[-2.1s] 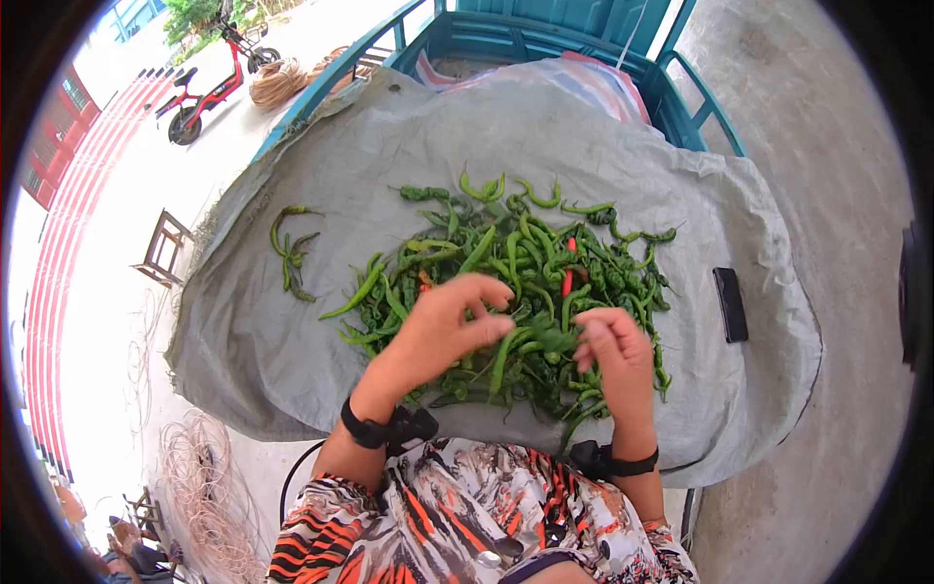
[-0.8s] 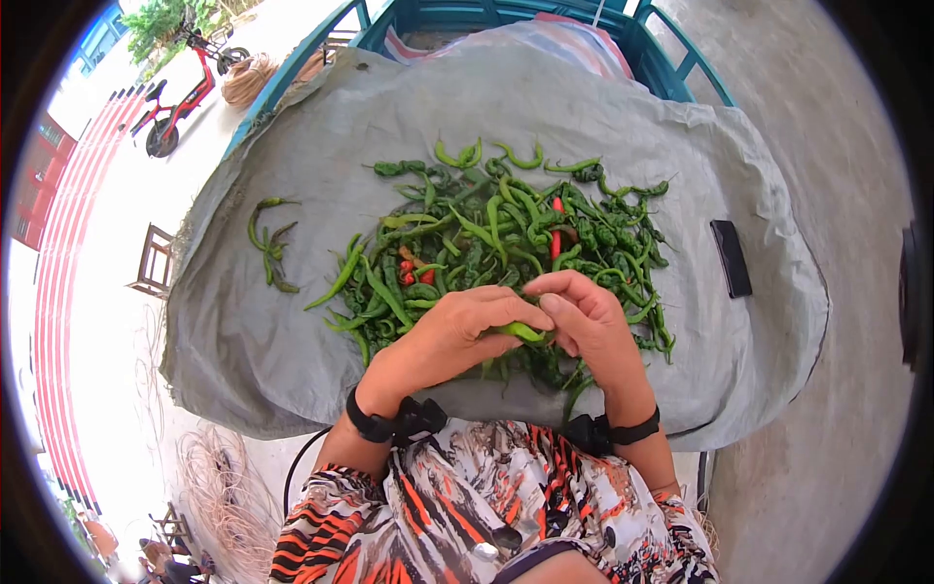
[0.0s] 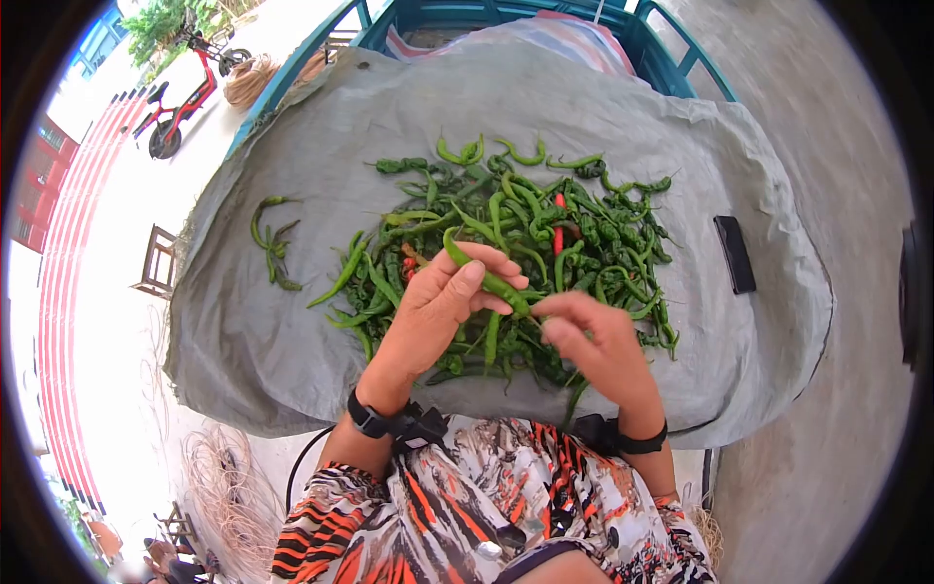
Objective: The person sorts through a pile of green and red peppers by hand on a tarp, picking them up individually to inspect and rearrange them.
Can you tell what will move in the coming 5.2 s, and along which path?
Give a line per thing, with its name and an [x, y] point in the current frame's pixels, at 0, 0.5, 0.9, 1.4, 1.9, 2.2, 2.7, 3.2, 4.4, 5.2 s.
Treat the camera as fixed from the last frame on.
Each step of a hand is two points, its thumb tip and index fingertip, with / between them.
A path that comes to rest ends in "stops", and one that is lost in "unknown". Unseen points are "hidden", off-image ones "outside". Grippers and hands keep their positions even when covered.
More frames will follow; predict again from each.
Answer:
light green pepper: [486, 277] [633, 197] hidden hidden hidden hidden hidden hidden hidden hidden
dark green pepper: hidden hidden hidden [495, 280] [434, 245] hidden hidden hidden hidden hidden
curved light green pepper: [460, 158] [460, 158] [460, 158] [460, 158] [460, 158] [460, 158] [460, 158] [460, 158] [460, 158] [432, 186]
dark green wrinkled pepper: [400, 165] [400, 165] [400, 165] [400, 165] [400, 165] [400, 165] [400, 165] [400, 165] hidden [415, 225]
left hand: [473, 263]/[502, 258] [502, 267]/[506, 229] [510, 255]/[514, 229] [471, 280]/[485, 263] [412, 253]/[418, 238] [425, 271]/[420, 245] [506, 305]/[509, 271] [441, 262]/[432, 238] [450, 193]/[443, 159] [440, 243]/[440, 215]
right hand: [553, 324]/[546, 318] [638, 273]/[645, 250] [585, 302]/[587, 274] [542, 305]/[541, 269] [567, 286]/[565, 258] [531, 261]/[519, 233] [503, 303]/[498, 277] [526, 305]/[515, 289] [513, 324]/[505, 304] [516, 266]/[513, 233]

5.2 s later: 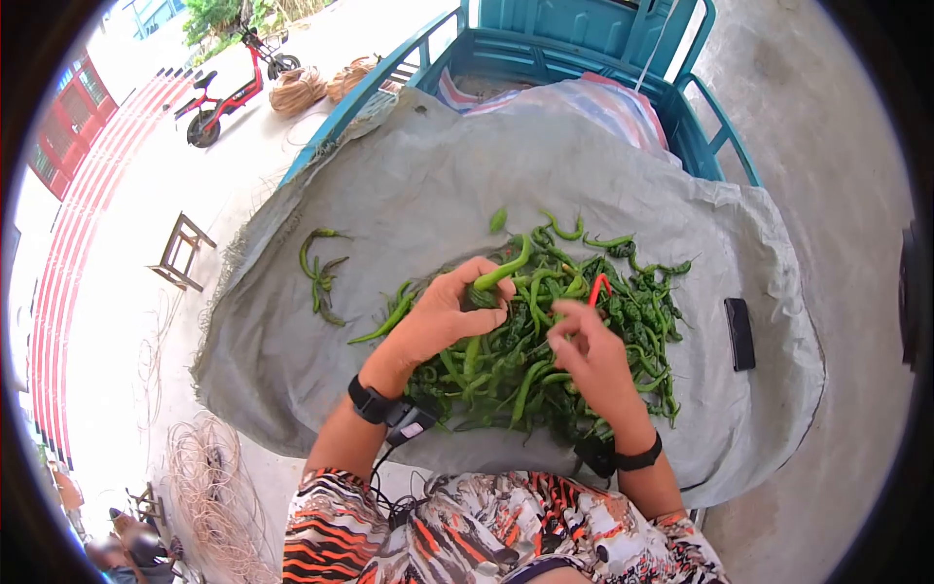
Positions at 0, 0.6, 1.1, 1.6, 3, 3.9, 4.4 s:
curved light green pepper: [505, 269] [586, 290] hidden hidden hidden hidden hidden
dark green wrinkled pepper: [480, 296] [500, 334] [456, 349] [405, 312] [417, 342] hidden hidden
slender light green pepper: [471, 355] [514, 377] [448, 408] [422, 360] [439, 338] hidden hidden
long thin green pepper: hidden hidden [498, 357] [502, 329] [417, 259] hidden hidden
left hand: [503, 319]/[505, 293] [490, 320]/[496, 308] [432, 337]/[460, 339] [387, 296]/[407, 294] [369, 300]/[386, 295] [395, 304]/[415, 332] [419, 320]/[437, 325]
right hand: [558, 342]/[558, 312] [637, 300]/[614, 296] [529, 367]/[516, 337] [550, 351]/[553, 339] [440, 377]/[438, 342] [472, 316]/[480, 287] [489, 345]/[486, 334]

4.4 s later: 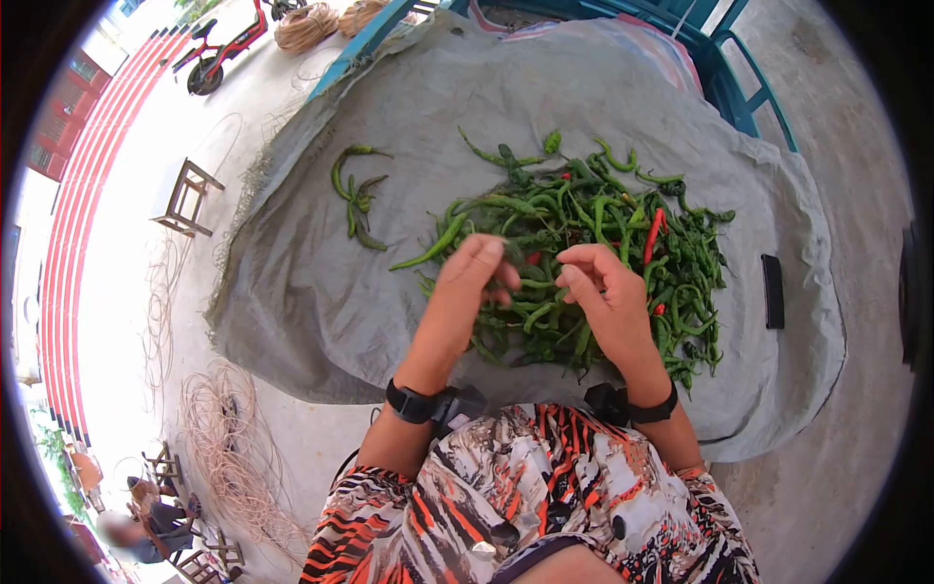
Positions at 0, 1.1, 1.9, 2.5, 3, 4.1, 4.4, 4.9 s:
long green pepper: hidden [506, 271] [482, 205] [487, 244] hidden hidden hidden hidden
light green pepper: hidden hidden hidden [438, 246] [492, 294] hidden hidden hidden
small green pepper: hidden hidden hidden hidden hidden [425, 188] [494, 253] hidden
left hand: [490, 240]/[507, 248] [463, 263]/[477, 247] [471, 222]/[462, 201] [414, 266]/[419, 241] [466, 323]/[472, 293] [412, 191]/[408, 179] [461, 247]/[458, 234] [435, 258]/[428, 234]
right hand: [569, 271]/[563, 259] [543, 313]/[548, 293] [543, 265]/[548, 239] [538, 276]/[531, 259] [530, 260]/[511, 258] [557, 258]/[546, 237] [531, 253]/[517, 242] [553, 262]/[543, 253]

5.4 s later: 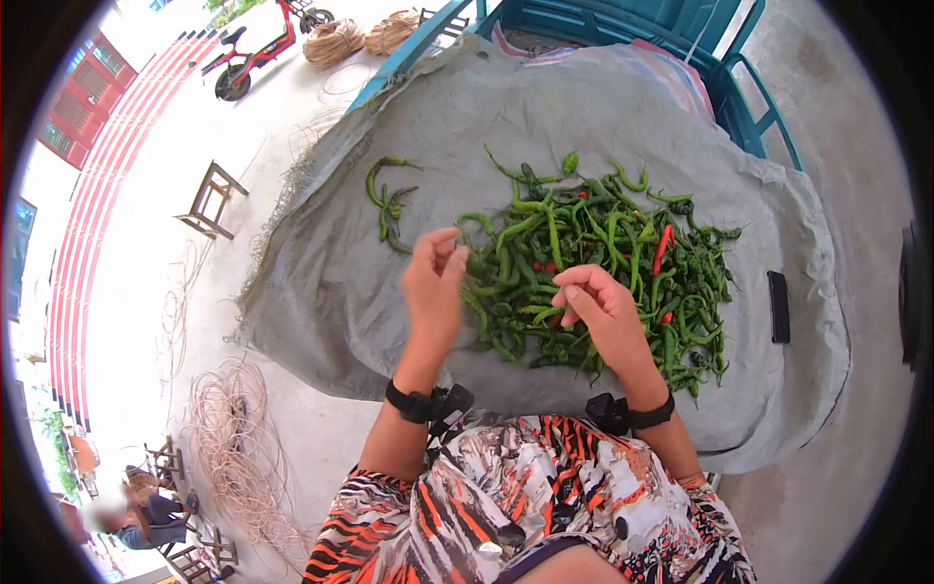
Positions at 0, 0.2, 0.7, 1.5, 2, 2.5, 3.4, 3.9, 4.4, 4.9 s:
dark green pepper: [464, 260] [508, 271] hidden hidden hidden hidden hidden hidden hidden hidden
short green pepper: hidden hidden hidden hidden [459, 237] [563, 300] hidden hidden hidden hidden
dark green pepper: hidden hidden hidden hidden [491, 260] [568, 327] [515, 297] hidden hidden hidden
curved green pepper: hidden hidden hidden hidden hidden hidden hidden [493, 256] [533, 260] [541, 256]
left hand: [464, 251]/[455, 238] [474, 256]/[466, 242] [457, 244]/[438, 221] [487, 279]/[477, 256] [465, 234]/[456, 230] [543, 298]/[549, 282] [486, 303]/[481, 279] [493, 316]/[497, 283] [501, 282]/[493, 261] [532, 282]/[536, 283]
right hand: [570, 290]/[559, 282] [556, 292]/[553, 267] [566, 303]/[561, 270] [546, 336]/[535, 319] [571, 311]/[560, 296] [603, 281]/[578, 282] [552, 306]/[545, 298] [555, 280]/[549, 245] [573, 292]/[567, 269] [595, 247]/[571, 238]

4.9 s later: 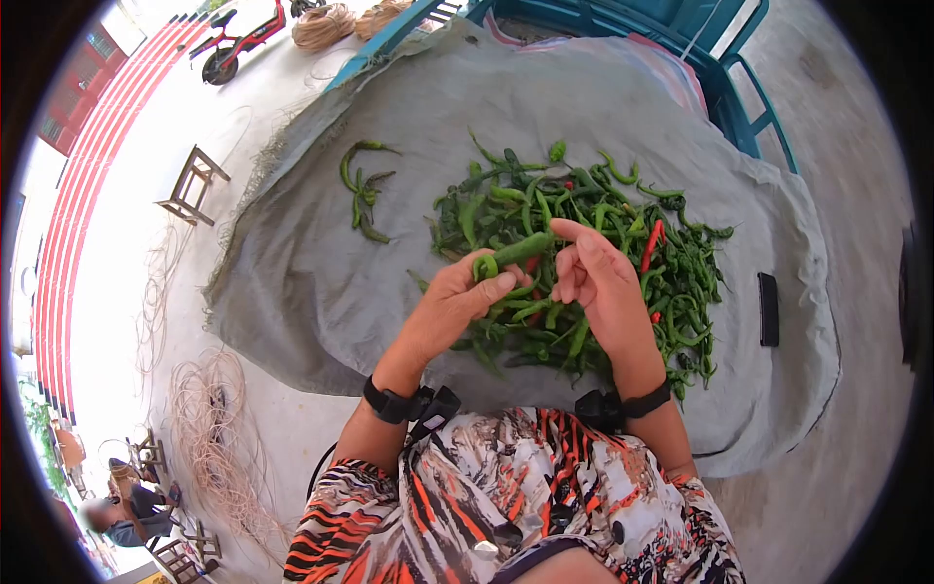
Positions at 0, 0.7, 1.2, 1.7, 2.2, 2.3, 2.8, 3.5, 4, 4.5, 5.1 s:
tapered light green pepper: [486, 267] [475, 276] [463, 264] [475, 267] hidden hidden hidden hidden hidden hidden hidden
left hand: [511, 277]/[516, 278] [499, 283]/[501, 275] [447, 243]/[471, 242] [436, 247]/[451, 248] [469, 292]/[456, 287] [470, 287]/[458, 284] [455, 255]/[443, 237] [499, 266]/[495, 247] [497, 268]/[501, 263] [494, 268]/[505, 263] [430, 322]/[453, 295]
right hand: [582, 240]/[556, 229] [536, 243]/[534, 232] [528, 252]/[522, 223] [529, 284]/[521, 280] [538, 287]/[527, 282] [540, 287]/[532, 282] [547, 280]/[538, 273] [577, 264]/[567, 255] [574, 268]/[557, 259] [552, 275]/[539, 259] [542, 272]/[536, 234]

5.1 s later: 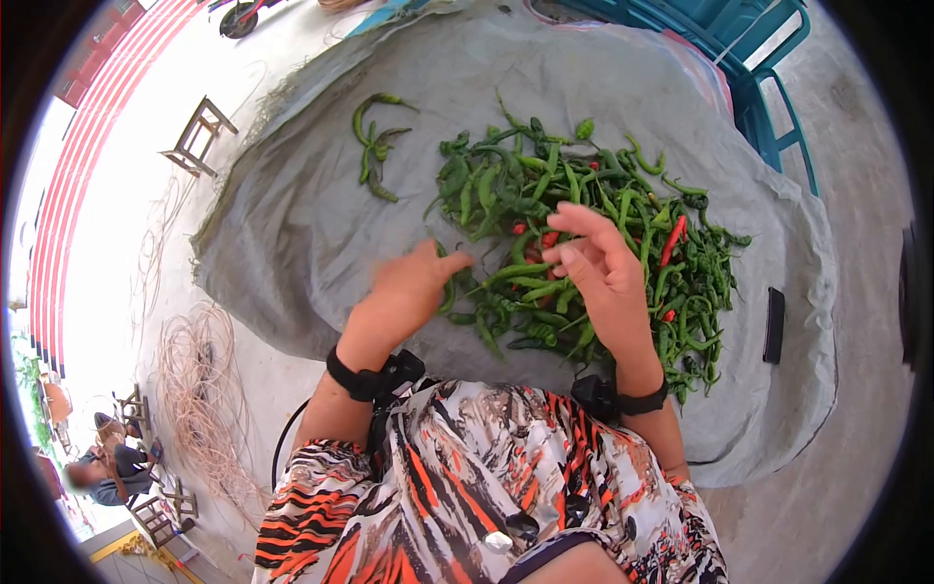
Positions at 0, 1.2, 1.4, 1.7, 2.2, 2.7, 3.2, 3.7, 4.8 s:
long dark green pepper: hidden [498, 201] [501, 203] [521, 209] hidden hidden hidden hidden hidden
smooth green pepper: hidden [510, 254] [509, 253] [511, 249] [506, 233] hidden hidden hidden hidden
curved light green pepper: hidden hidden hidden hidden hidden hidden [552, 288] [552, 288] [528, 234]
left hand: [435, 291]/[463, 264] [499, 242]/[520, 228] [505, 237]/[527, 229] [497, 231]/[518, 227] [471, 217]/[474, 202] [488, 247]/[496, 225] [483, 238]/[494, 222] [534, 314]/[533, 272] [509, 241]/[508, 229]
right hand: [568, 250]/[566, 207] [545, 269]/[535, 266] [559, 263]/[548, 268] [583, 233]/[570, 232] [562, 266]/[550, 277] [602, 252]/[588, 244] [590, 261]/[579, 254] [603, 261]/[591, 251] [582, 274]/[574, 262]

